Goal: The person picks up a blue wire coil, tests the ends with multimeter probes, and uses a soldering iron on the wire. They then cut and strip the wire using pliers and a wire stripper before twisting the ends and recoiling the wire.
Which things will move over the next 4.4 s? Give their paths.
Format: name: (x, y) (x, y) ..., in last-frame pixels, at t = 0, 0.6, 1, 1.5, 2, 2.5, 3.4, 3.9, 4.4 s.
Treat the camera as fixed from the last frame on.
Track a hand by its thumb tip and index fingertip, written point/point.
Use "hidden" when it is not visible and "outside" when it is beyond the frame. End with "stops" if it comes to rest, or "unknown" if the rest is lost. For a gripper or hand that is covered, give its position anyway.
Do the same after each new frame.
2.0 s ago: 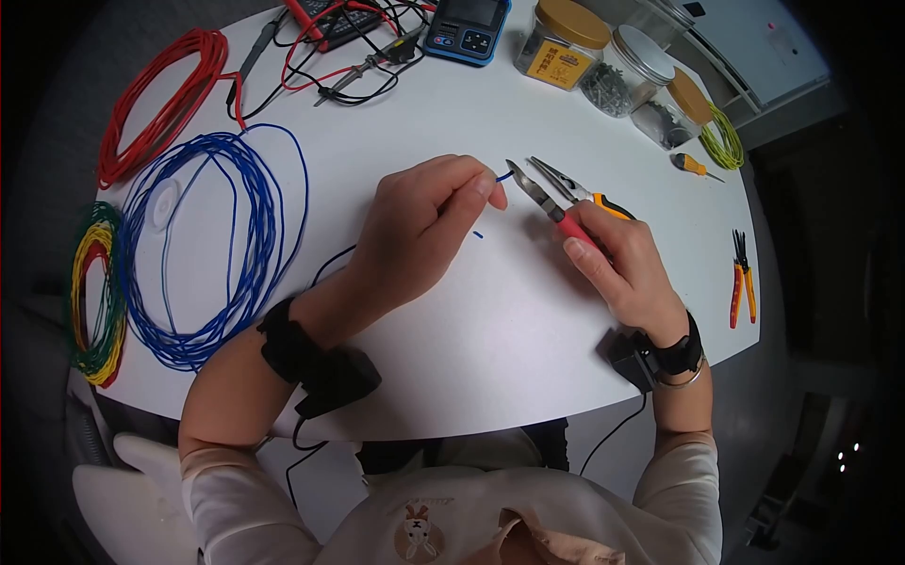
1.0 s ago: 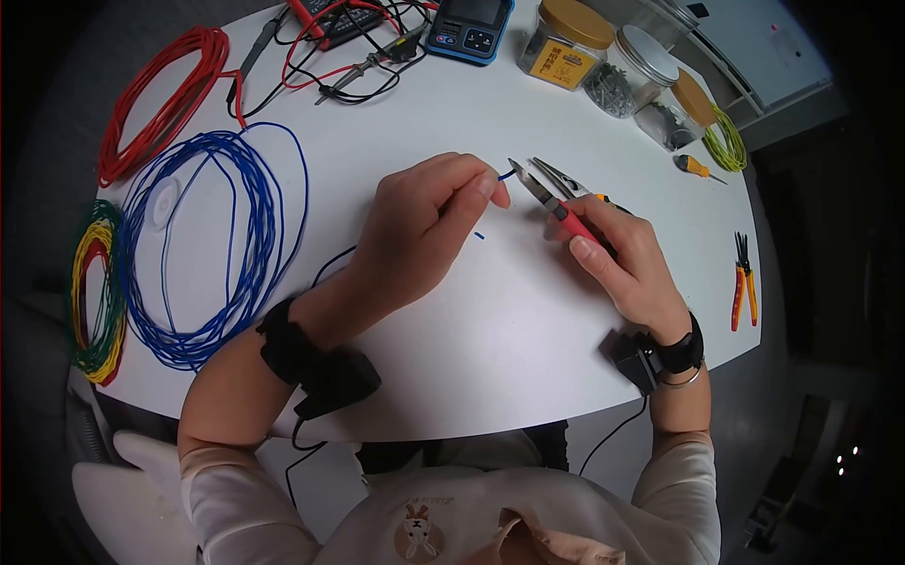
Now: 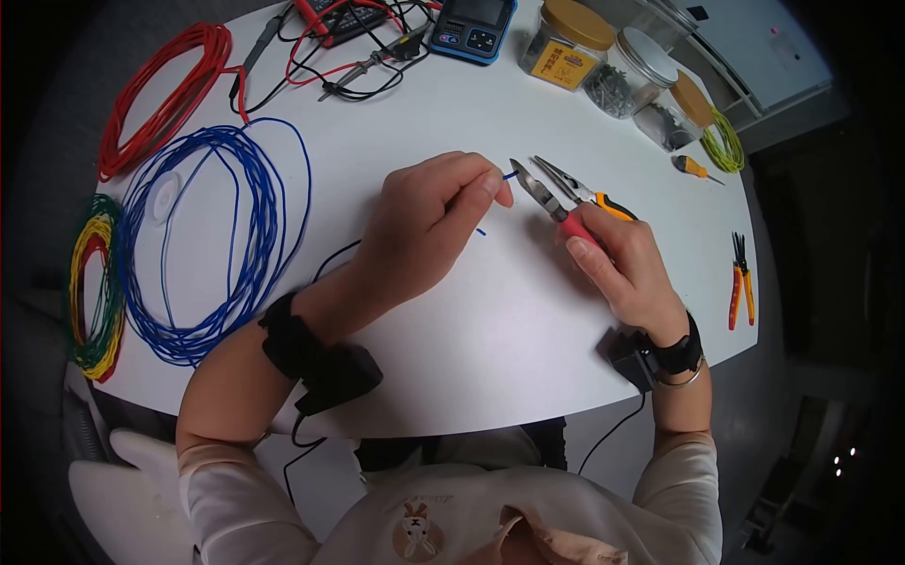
right hand: (567, 246)/(573, 238) (571, 241)/(571, 224) (572, 240)/(567, 218) (572, 240)/(568, 221) (577, 239)/(564, 222) (573, 242)/(564, 221) (568, 246)/(570, 240) (567, 242)/(570, 236) (572, 242)/(570, 231)

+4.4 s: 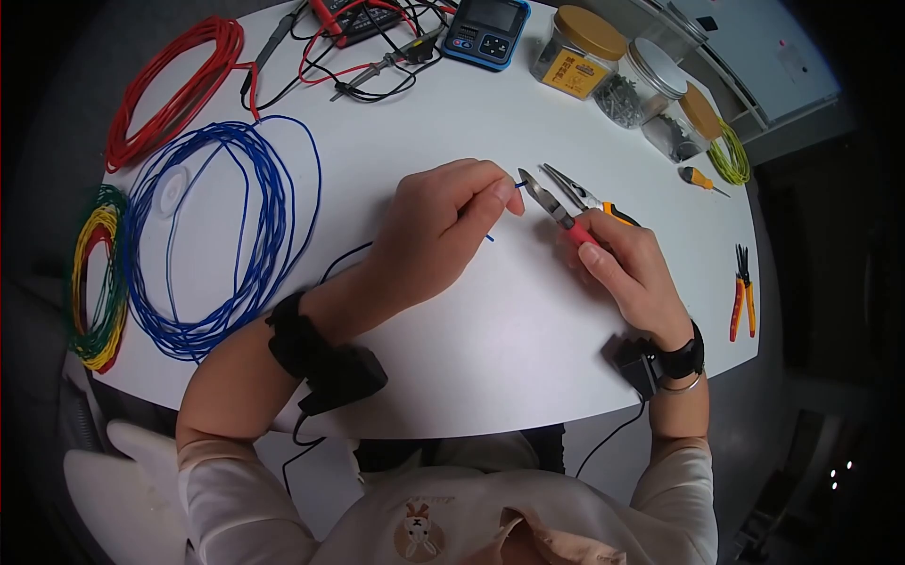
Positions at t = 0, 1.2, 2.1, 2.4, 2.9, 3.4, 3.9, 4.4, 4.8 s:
blue wire: (519, 185) (531, 209) (521, 188) stops
red-handled diagonal cutters: (571, 226) (621, 192) (591, 222) (591, 221) (589, 229) (588, 231) (582, 227) stops
left hand: (502, 185)/(504, 210) (515, 215)/(523, 232) (507, 196)/(520, 208) (509, 195)/(521, 210) (515, 192)/(524, 224) (511, 192)/(515, 195) (512, 196)/(507, 219) (510, 193)/(498, 240) (507, 200)/(507, 203)
right hand: (579, 251)/(576, 240) (621, 223)/(626, 193) (594, 255)/(604, 216) (593, 251)/(603, 215) (590, 257)/(601, 232) (588, 260)/(596, 235) (583, 260)/(591, 225) (584, 261)/(595, 227) (585, 255)/(590, 221)

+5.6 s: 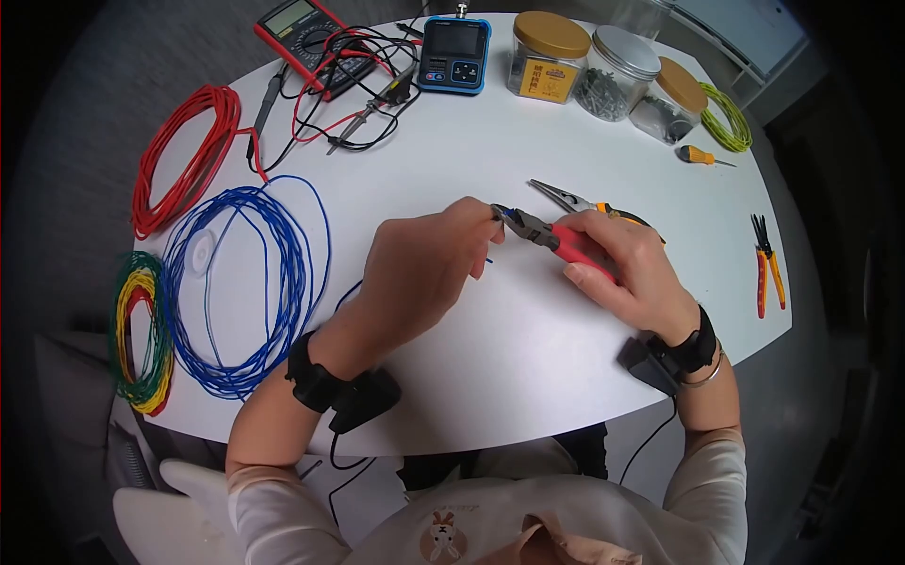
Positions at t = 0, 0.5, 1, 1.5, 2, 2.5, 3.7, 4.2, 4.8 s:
blue wire: (499, 216) (502, 215) (493, 212) (494, 209) (502, 217) (505, 223) (518, 244) (519, 251) (524, 279)
red-handled diagonal cutters: (559, 242) (558, 244) (554, 242) (582, 222) (629, 178) stops
orange and black needle-nose pliers: (587, 208) (587, 208) (587, 208) (587, 208) (587, 208) (597, 213) (620, 246) (618, 255) (621, 289)
left hand: (484, 223)/(487, 241) (484, 222)/(488, 239) (485, 215)/(490, 241) (484, 214)/(489, 247) (489, 222)/(496, 244) (488, 229)/(492, 251) (496, 250)/(500, 269) (499, 258)/(501, 275) (506, 280)/(495, 308)
right hand: (568, 272)/(568, 232) (568, 275)/(568, 241) (566, 272)/(570, 238) (609, 254)/(605, 214) (641, 198)/(651, 171) (614, 260)/(627, 214) (652, 266)/(651, 246) (655, 270)/(652, 254) (662, 301)/(657, 287)

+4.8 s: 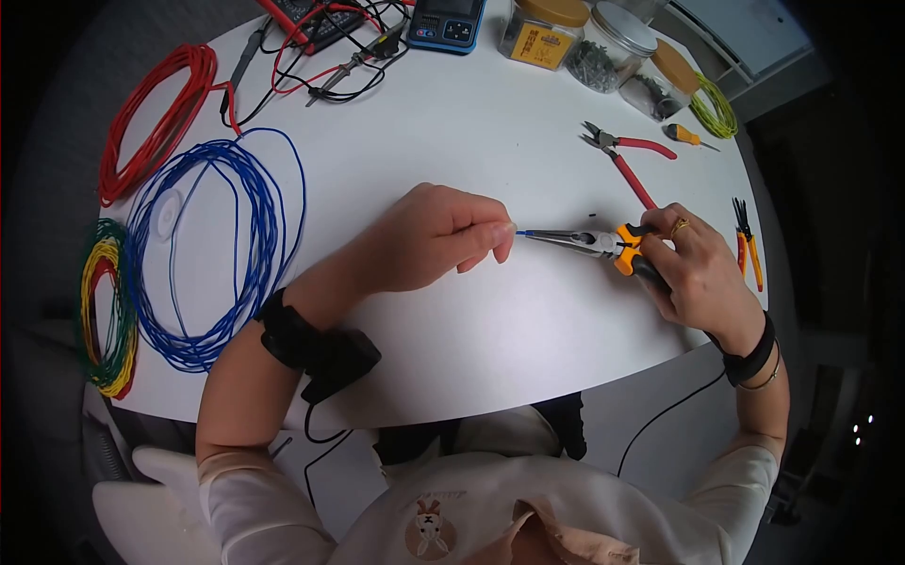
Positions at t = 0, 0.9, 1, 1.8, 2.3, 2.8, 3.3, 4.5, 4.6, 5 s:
blue wire: (519, 233) (551, 308) (554, 319) (527, 260) (522, 254) (524, 257) (521, 240) stops
orange and black needle-nose pliers: (621, 247) (651, 335) (651, 348) (663, 249) (626, 264) (625, 265) (626, 242) (621, 244) stops
left hand: (500, 232)/(487, 263) (532, 310)/(509, 328) (532, 313)/(510, 329) (510, 267)/(513, 288) (509, 261)/(512, 283) (508, 263)/(509, 288) (506, 246)/(504, 275) stops
right hand: (654, 267)/(650, 251) (676, 348)/(672, 326) (684, 361)/(680, 337) (683, 253)/(683, 233) (661, 266)/(660, 250) (662, 274)/(657, 257) (658, 255)/(657, 237) (658, 254)/(659, 241) (658, 253)/(658, 240) (656, 256)/(661, 248)

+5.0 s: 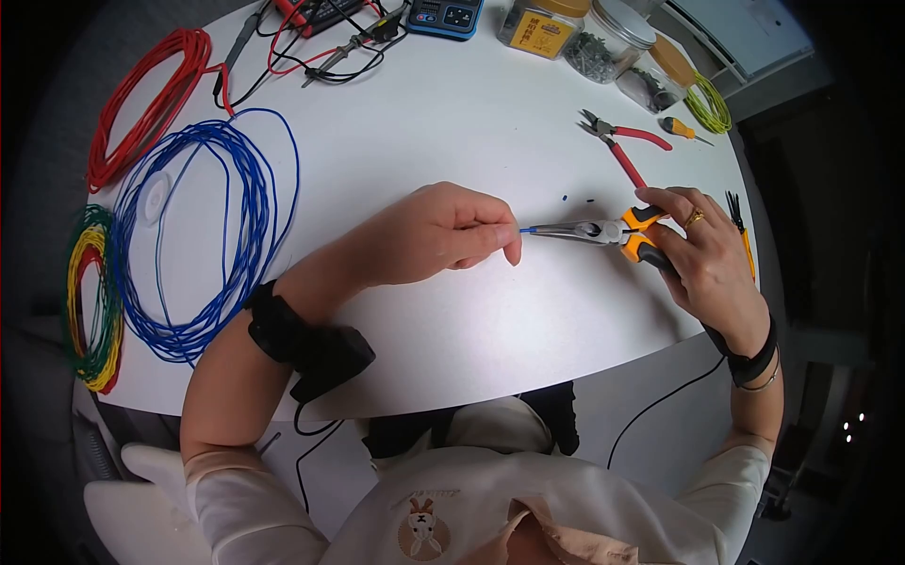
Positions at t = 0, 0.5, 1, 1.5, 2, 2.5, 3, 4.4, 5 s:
blue wire: (525, 230) (525, 229) (528, 251) (534, 273) (537, 257) (536, 248) (536, 240) (533, 241) (518, 175)
orange and black needle-nose pliers: (625, 233) (629, 231) (631, 262) (630, 295) (643, 277) (556, 145) (548, 147) stops
red and yellow wire stripper: (741, 226) (741, 226) (741, 226) (741, 226) (741, 226) (741, 226) (741, 226) (739, 272) (614, 236)
left hand: (510, 237)/(507, 266) (509, 237)/(506, 266) (509, 253)/(499, 279) (513, 273)/(504, 292) (519, 266)/(512, 289) (524, 252)/(517, 280) (522, 244)/(514, 273) (515, 249)/(515, 265) (496, 185)/(512, 207)
right hand: (658, 245)/(663, 237) (659, 246)/(661, 237) (663, 280)/(656, 261) (647, 328)/(656, 320) (662, 301)/(660, 276) (579, 194)/(594, 168) (683, 194)/(696, 160) (739, 290)/(746, 283) (626, 298)/(591, 241)

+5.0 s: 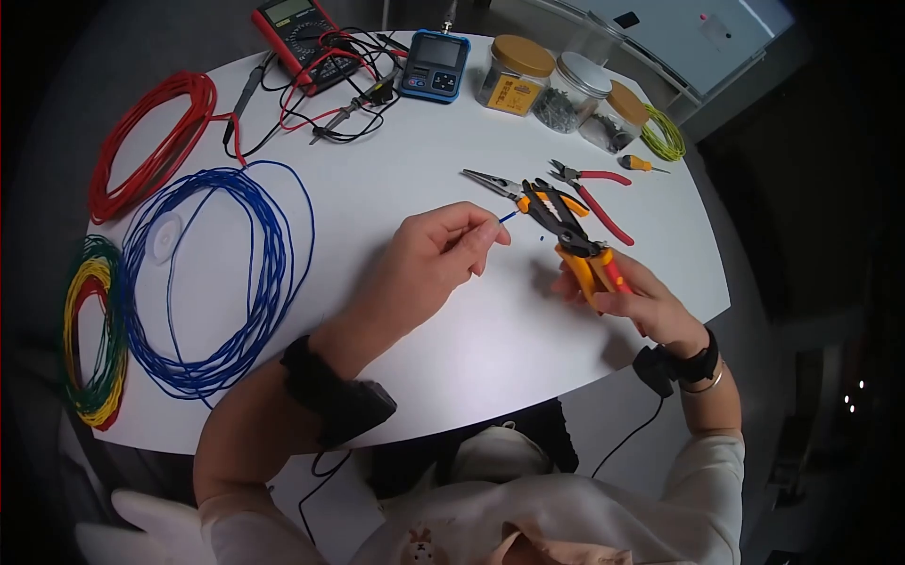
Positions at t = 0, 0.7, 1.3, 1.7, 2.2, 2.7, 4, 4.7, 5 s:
blue wire: (506, 218) (495, 215) (499, 215) (506, 212) (498, 207) (472, 193) (483, 196) stops
red and yellow wire stripper: (584, 253) (543, 255) (544, 253) (545, 236) (536, 231) (524, 229) stops
left hand: (491, 227)/(503, 243) (485, 220)/(501, 235) (487, 222)/(505, 236) (485, 227)/(507, 243) (478, 217)/(500, 239) (463, 193)/(485, 220) (468, 199)/(486, 225) stops
right hand: (600, 304)/(567, 266) (550, 306)/(534, 264) (548, 298)/(545, 265) (557, 271)/(564, 214) (549, 269)/(552, 212) (531, 266)/(521, 233) (541, 269)/(518, 228) (539, 270)/(524, 235) (535, 269)/(526, 230)

